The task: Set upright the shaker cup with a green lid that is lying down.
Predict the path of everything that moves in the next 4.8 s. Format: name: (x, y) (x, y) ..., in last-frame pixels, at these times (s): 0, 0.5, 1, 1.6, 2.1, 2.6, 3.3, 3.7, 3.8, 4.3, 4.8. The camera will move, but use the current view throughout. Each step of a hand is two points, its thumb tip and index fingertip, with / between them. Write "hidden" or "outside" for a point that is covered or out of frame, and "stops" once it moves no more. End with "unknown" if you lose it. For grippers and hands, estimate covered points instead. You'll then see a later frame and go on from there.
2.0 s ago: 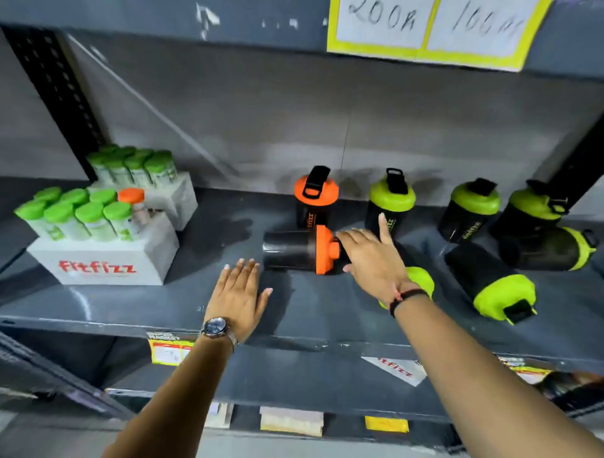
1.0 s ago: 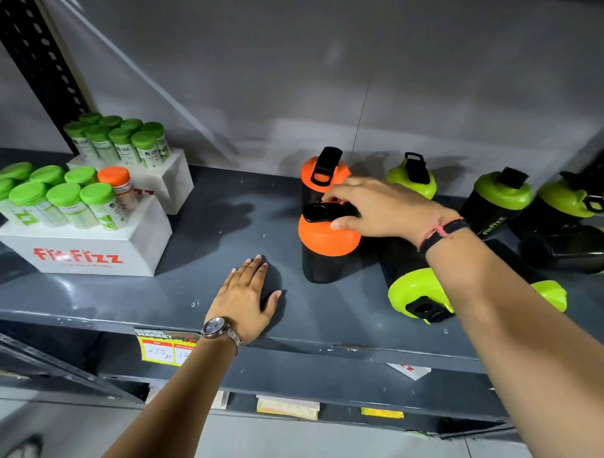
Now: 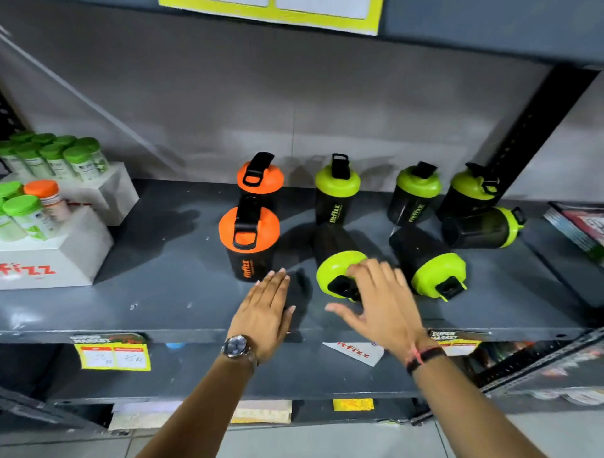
black shaker cup with green lid: (338, 262) (356, 237) (346, 242) stops
black shaker cup with green lid: (428, 262) (428, 262) (428, 262) (428, 262) (427, 257) (436, 246) stops
black shaker cup with green lid: (482, 229) (482, 229) (482, 229) (482, 229) (482, 229) (482, 229) (482, 229) (482, 229) (482, 229) (478, 229) (539, 241)
left hand: (292, 305)/(284, 281) (312, 289)/(302, 260) (312, 289)/(303, 260) (339, 308)/(326, 296) (400, 293)/(387, 263) (400, 294)/(386, 265) (404, 296)/(390, 268) (505, 303)/(477, 292) (505, 297)/(482, 275) (483, 282)/(460, 255) (486, 291)/(462, 262)
right hand: (328, 302)/(351, 279) (365, 243)/(369, 218) (338, 218)/(340, 193) (439, 242)/(450, 235) (447, 293)/(459, 271) (443, 230)/(433, 212) (458, 202)/(468, 190) (566, 248)/(553, 219) (556, 245)/(540, 210) (510, 243)/(502, 221) (547, 222)/(527, 204)

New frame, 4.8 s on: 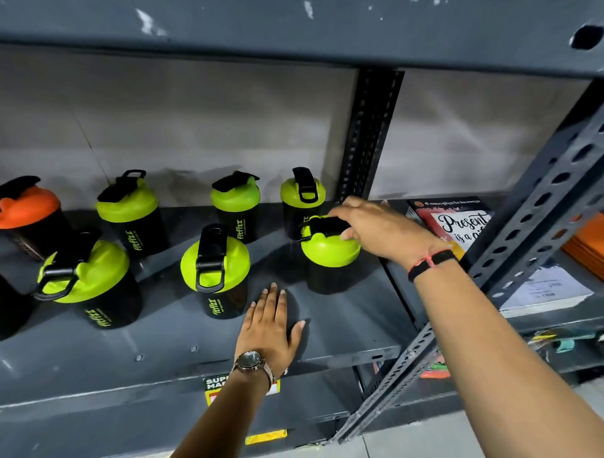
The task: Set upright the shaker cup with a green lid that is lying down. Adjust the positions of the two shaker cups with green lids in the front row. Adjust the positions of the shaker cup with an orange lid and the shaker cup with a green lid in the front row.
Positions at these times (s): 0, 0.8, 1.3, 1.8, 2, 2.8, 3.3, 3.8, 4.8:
black shaker cup with orange lid: (11, 304) (11, 304) (11, 304) (11, 304) (11, 304) (11, 304) (11, 304) (11, 304) outside
black shaker cup with green lid: (218, 274) (218, 274) (219, 275) (228, 285) (228, 286) (228, 285) (230, 286) (236, 285) (236, 285)
black shaker cup with green lid: (330, 254) (317, 263) (322, 260) (327, 276) stops
left hand: (299, 314)/(280, 281) (278, 324)/(272, 308) (245, 316)/(205, 288) (253, 323)/(212, 303) (252, 326)/(213, 297) (248, 325)/(216, 302) (253, 326)/(214, 298) (62, 358)/(28, 347) (10, 337)/outside
right hand: (343, 231)/(326, 212) (315, 230)/(337, 242) (297, 296)/(334, 263) (300, 311)/(333, 284) (299, 318)/(339, 279) (303, 316)/(335, 289) (301, 326)/(352, 291) (121, 351)/(153, 314) (70, 337)/(131, 302)

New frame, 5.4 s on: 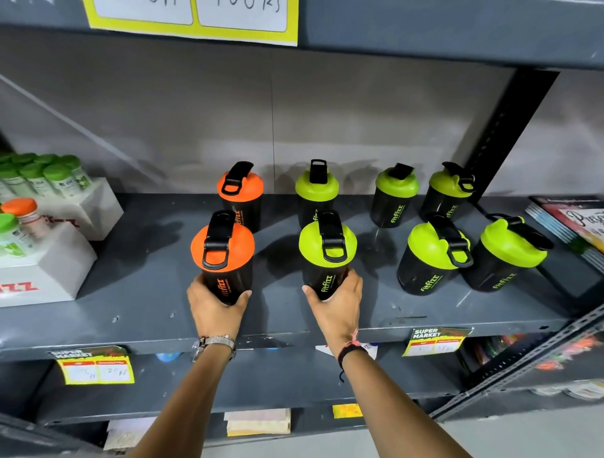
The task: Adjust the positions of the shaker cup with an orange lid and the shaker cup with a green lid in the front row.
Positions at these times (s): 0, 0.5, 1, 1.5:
left hand: (250, 292)/(219, 277) (247, 293)/(210, 276) (245, 292)/(211, 279) (249, 293)/(201, 274)

